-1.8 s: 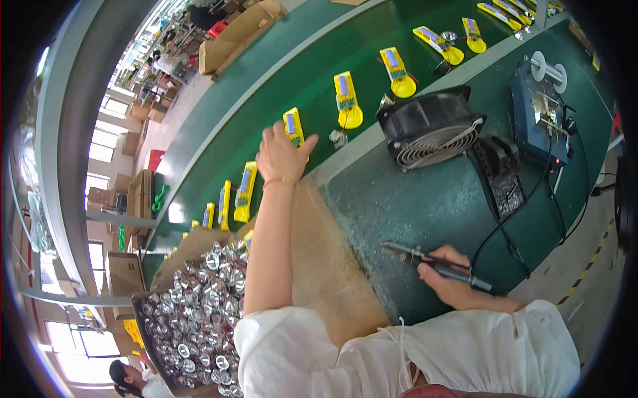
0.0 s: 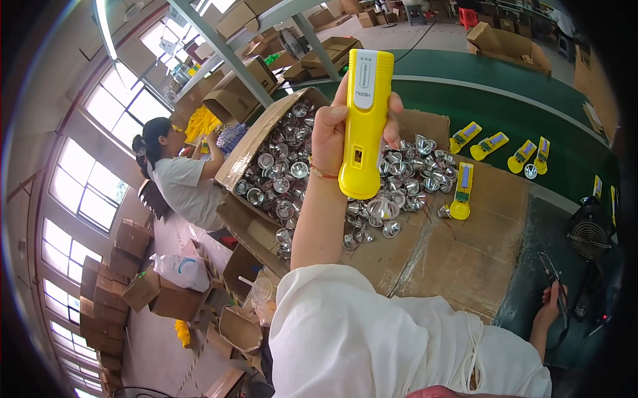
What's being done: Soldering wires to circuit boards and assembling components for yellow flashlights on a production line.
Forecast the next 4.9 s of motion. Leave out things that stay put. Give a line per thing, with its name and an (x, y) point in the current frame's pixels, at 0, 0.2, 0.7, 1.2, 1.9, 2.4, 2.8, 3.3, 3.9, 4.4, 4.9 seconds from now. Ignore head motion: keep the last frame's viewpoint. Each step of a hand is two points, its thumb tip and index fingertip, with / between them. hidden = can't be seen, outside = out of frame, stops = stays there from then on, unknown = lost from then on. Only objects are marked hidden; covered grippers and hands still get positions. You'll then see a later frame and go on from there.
yellow flashlight housing: (365, 123) (363, 128) (307, 114) (164, 165) (189, 156) stops
silver reflector with wires: (382, 210) (381, 199) (359, 161) hidden hidden hidden hidden hidden hidden hidden hidden
left hand: (338, 103)/(369, 60) (334, 109)/(365, 67) (286, 102)/(273, 80) (176, 158)/(153, 158) (205, 151)/(179, 146) stops

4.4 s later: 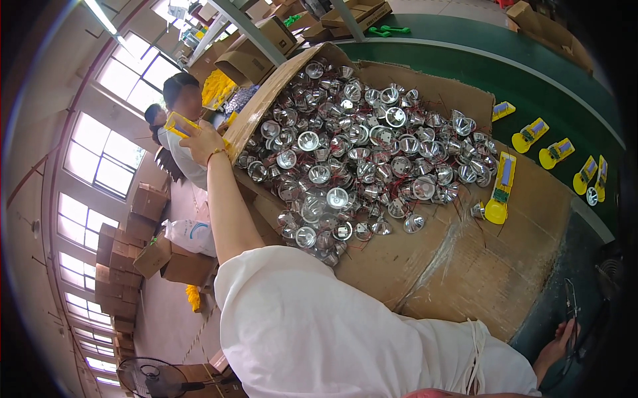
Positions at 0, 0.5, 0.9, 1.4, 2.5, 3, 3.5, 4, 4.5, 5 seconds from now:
soldering iron with solder feeder: (573, 321) (573, 321) (573, 320) (574, 321) (574, 322) (568, 321) (557, 335) (546, 336) (548, 335) (547, 331)
yellow flashlight housing: (187, 127) (186, 129) (185, 128) (185, 130) (184, 131) (180, 142) (468, 29) hidden hidden hidden
yellow flashlight housing: (584, 174) (584, 174) (584, 174) (584, 174) (584, 174) (584, 174) (584, 174) (584, 174) (584, 174) (620, 202)
yellow flashlight housing: (556, 152) (556, 152) (556, 152) (556, 152) (556, 152) (556, 152) (556, 152) (556, 152) (556, 152) (614, 191)
left hand: (202, 120)/(173, 115) (202, 121)/(171, 118) (201, 121)/(171, 117) (202, 122)/(171, 118) (200, 124)/(171, 119) (193, 121)/(167, 119) (465, 25)/outside unknown
right hand: (572, 321)/(569, 319) (573, 320)/(569, 319) (573, 319)/(569, 318) (573, 318)/(569, 317) (574, 318)/(569, 318) (568, 313)/(565, 315) (558, 320)/(557, 321) (547, 319)/(550, 318) stops

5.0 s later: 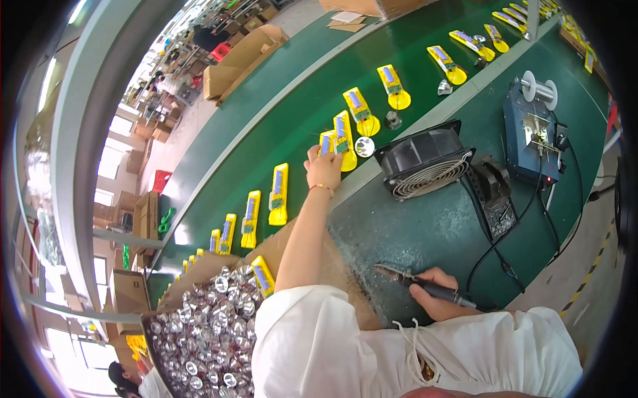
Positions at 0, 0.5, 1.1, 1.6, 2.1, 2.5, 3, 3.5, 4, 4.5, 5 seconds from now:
soldering iron with solder feeder: (431, 287) (437, 270) (442, 267) (438, 276) (419, 316) (407, 315) (407, 307) (419, 312) (419, 313) (415, 314) (422, 309)
yellow flashlight housing: (344, 139) (336, 282) (342, 287) stops
yellow flashlight housing: (327, 149) (306, 275) (305, 280) stops
silver reflector with wires: (276, 310) (276, 310) (272, 311) (301, 329) (337, 347) (344, 335) (343, 333) (344, 337) stops
left hand: (340, 153)/(337, 159) (334, 307)/(328, 309) (293, 317)/(278, 307) (292, 315)/(289, 313) (338, 328)/(338, 328) (343, 317)/(342, 320) (341, 313)/(341, 317) (343, 313)/(343, 314) (347, 316)/(344, 317) stops
right hand: (412, 286)/(418, 281) (423, 268)/(425, 265) (430, 265)/(432, 262) (426, 273)/(427, 270) (399, 319)/(405, 310) (385, 317)/(393, 311) (388, 307)/(393, 303) (397, 311)/(405, 307) (395, 313)/(400, 306) (391, 317)/(397, 310) (401, 309)/(407, 303)

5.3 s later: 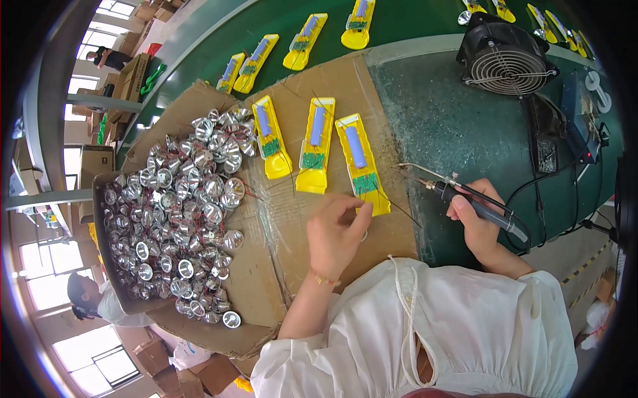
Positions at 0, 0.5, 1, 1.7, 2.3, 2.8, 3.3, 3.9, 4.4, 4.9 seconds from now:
soldering iron with solder feeder: (476, 205) (482, 191) (480, 180) (469, 205) (440, 233) (444, 230) (441, 229) (446, 225) (458, 223) (465, 222)
yellow flashlight housing: (362, 164) (398, 33) (416, 25) stops
yellow flashlight housing: (316, 145) (327, 159) (339, 174) (351, 178) stops
silver reflector with wires: (363, 234) (396, 67) (401, 46) stops
silver reflector with wires: hidden hidden hidden (200, 139) hidden hidden hidden hidden hidden (336, 236)
left hand: (364, 206)/(358, 205) (382, 43)/(370, 44) (355, 174)/(334, 130) (217, 145)/(221, 145) (342, 215)/(339, 214) (349, 213)/(347, 212) (350, 208)/(347, 211) (351, 207)/(347, 211) (351, 207)/(346, 211) (331, 218)/(316, 206)
right hand: (456, 197)/(460, 193) (462, 180)/(467, 180) (467, 172)/(469, 171) (453, 199)/(458, 194) (412, 231)/(421, 223) (417, 227)/(426, 220) (414, 223)/(425, 221) (420, 220)/(427, 216) (432, 215)/(440, 210) (440, 215)/(446, 211)

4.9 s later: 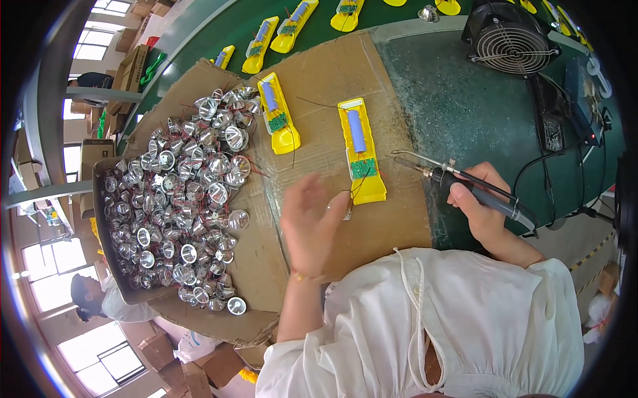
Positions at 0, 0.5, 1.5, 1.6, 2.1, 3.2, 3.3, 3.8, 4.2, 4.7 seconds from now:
soldering iron with solder feeder: (478, 193) (460, 203) (470, 187) (472, 186) (492, 171) (488, 176) (488, 176) (486, 167) (490, 154) (493, 148)
yellow flashlight housing: (361, 150) (361, 150) (361, 150) (358, 151) (359, 78) outside stops
yellow flashlight housing: outside outside outside outside outside outside outside (334, 86) (237, 109) (355, 144)
yellow flashlight housing: (347, 12) (347, 12) (347, 12) (347, 12) (347, 12) outside outside (294, 74) (212, 119) (223, 128)
silver reflector with wires: (345, 211) hidden hidden hidden (358, 135) outside stops
left hand: (340, 193)/(323, 181) (354, 185)/(352, 191) (356, 181)/(352, 189) (355, 181)/(351, 189) (337, 113)/(337, 122) outside outside (301, 120)/(302, 120) (229, 136)/(227, 138) (323, 187)/(316, 185)
right hand: (453, 186)/(459, 183) (432, 196)/(438, 190) (443, 180)/(448, 176) (445, 179)/(450, 175) (468, 159)/(474, 158) (462, 167)/(472, 160) (463, 168)/(472, 161) (470, 161)/(477, 159) (476, 145)/(479, 146) (482, 140)/(482, 141)

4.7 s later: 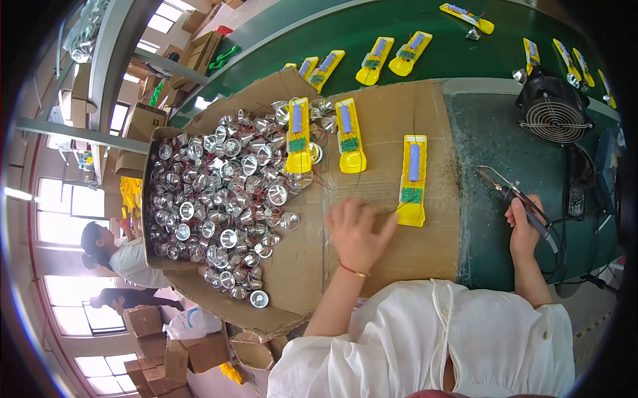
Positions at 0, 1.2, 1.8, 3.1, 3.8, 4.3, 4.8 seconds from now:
soldering iron with solder feeder: (524, 207) (484, 242) (475, 229) (484, 237) (483, 235) (499, 236) (516, 229)
yellow flashlight housing: (413, 179) (413, 179) (413, 179) (413, 179) (413, 179) (413, 179) (452, 127)
silver reflector with wires: hidden hidden hidden (388, 221) (390, 220) (414, 201) (437, 182)
left hand: (376, 209)/(371, 207) (395, 205)/(392, 206) (398, 206)/(394, 209) (406, 209)/(401, 209) (406, 206)/(399, 208) (403, 207)/(397, 207) (432, 149)/(426, 155)
right hand: (516, 198)/(516, 199) (461, 236)/(472, 228) (453, 221)/(460, 219) (464, 229)/(472, 227) (460, 229)/(469, 225) (484, 227)/(489, 224) (499, 213)/(503, 213)

